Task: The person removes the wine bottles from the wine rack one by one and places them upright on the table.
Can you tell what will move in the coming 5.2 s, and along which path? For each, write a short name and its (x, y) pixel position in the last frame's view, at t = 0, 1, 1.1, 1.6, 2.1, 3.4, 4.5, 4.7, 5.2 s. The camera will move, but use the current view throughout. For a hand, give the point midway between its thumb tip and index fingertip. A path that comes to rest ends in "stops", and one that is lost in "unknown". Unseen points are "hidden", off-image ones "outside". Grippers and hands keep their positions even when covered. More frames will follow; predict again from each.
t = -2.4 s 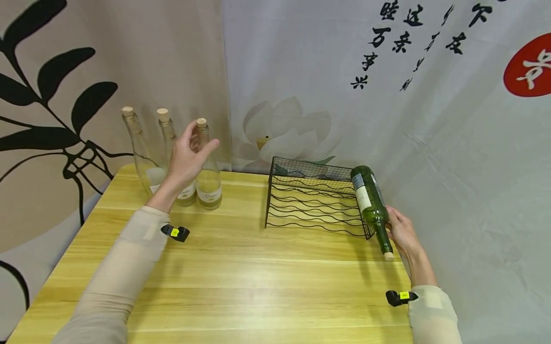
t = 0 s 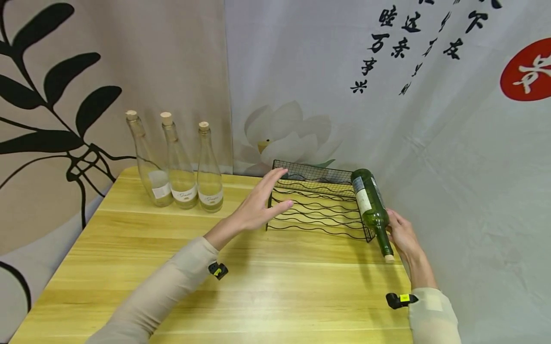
left hand: (286, 183) (273, 188) (272, 188) (267, 190) (268, 190) unknown

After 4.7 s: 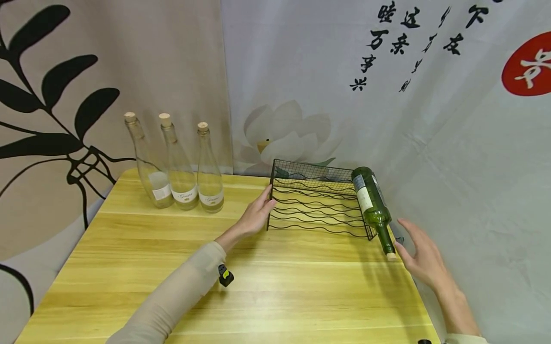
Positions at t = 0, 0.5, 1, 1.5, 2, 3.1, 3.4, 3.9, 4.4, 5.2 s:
green glass wine bottle: (372, 203) (372, 203) (372, 202) (372, 202) (371, 202) (370, 204) (369, 201) (371, 195) (371, 189) (372, 181)
right hand: (390, 231) (385, 243) (382, 245) (382, 244) (379, 242) (375, 238) (377, 233) (374, 216) (375, 200) (376, 178)

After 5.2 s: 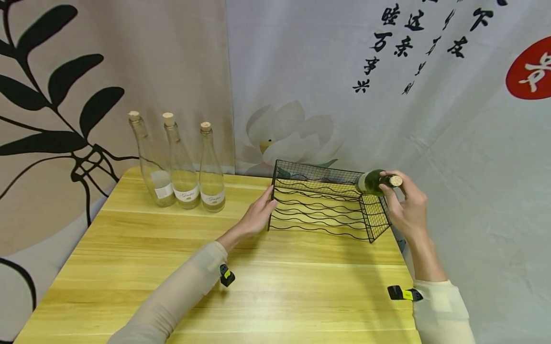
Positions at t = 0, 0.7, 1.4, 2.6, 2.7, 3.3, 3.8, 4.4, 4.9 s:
green glass wine bottle: (374, 183) (372, 180) (379, 187) (331, 226) (325, 230) (302, 241) (294, 243) stops
right hand: (378, 180) (376, 174) (386, 170) (343, 196) (335, 200) (304, 216) (294, 217) stops

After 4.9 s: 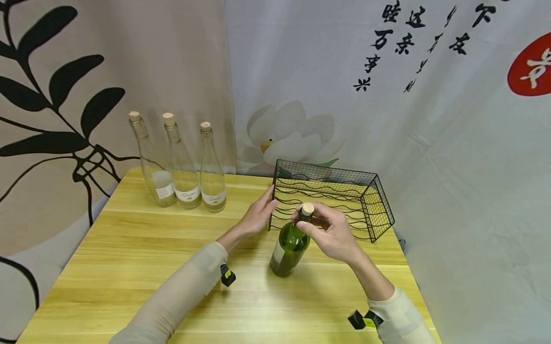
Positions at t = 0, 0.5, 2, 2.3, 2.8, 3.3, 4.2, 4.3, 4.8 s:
right hand: (291, 218) (291, 218) (369, 190) (380, 189) (385, 198) (385, 202) stops

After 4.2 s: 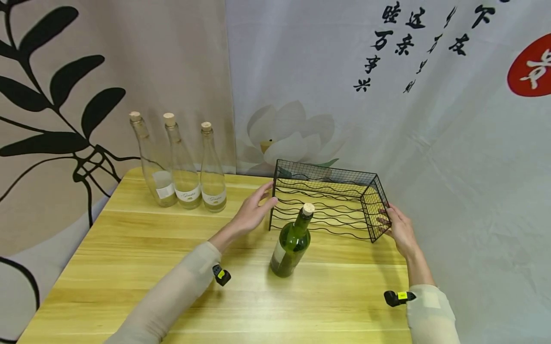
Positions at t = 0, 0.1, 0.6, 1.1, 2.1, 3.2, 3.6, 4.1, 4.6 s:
green glass wine bottle: (292, 244) (292, 244) (292, 244) (292, 244) (292, 246) (292, 246) (289, 240) (273, 230) (256, 217)
left hand: (271, 188) (271, 187) (279, 193) (290, 207) (303, 218) (304, 219) (300, 214) (282, 202) (261, 185)

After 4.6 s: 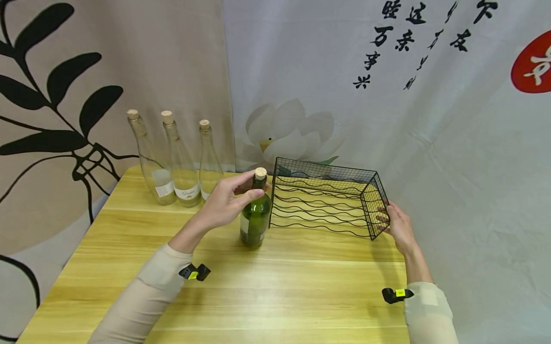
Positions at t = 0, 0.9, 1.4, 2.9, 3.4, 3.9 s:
green glass wine bottle: (255, 215) (244, 189) (239, 182) stops
left hand: (260, 183) (245, 153) (240, 143) (236, 142) (238, 141) (233, 150)

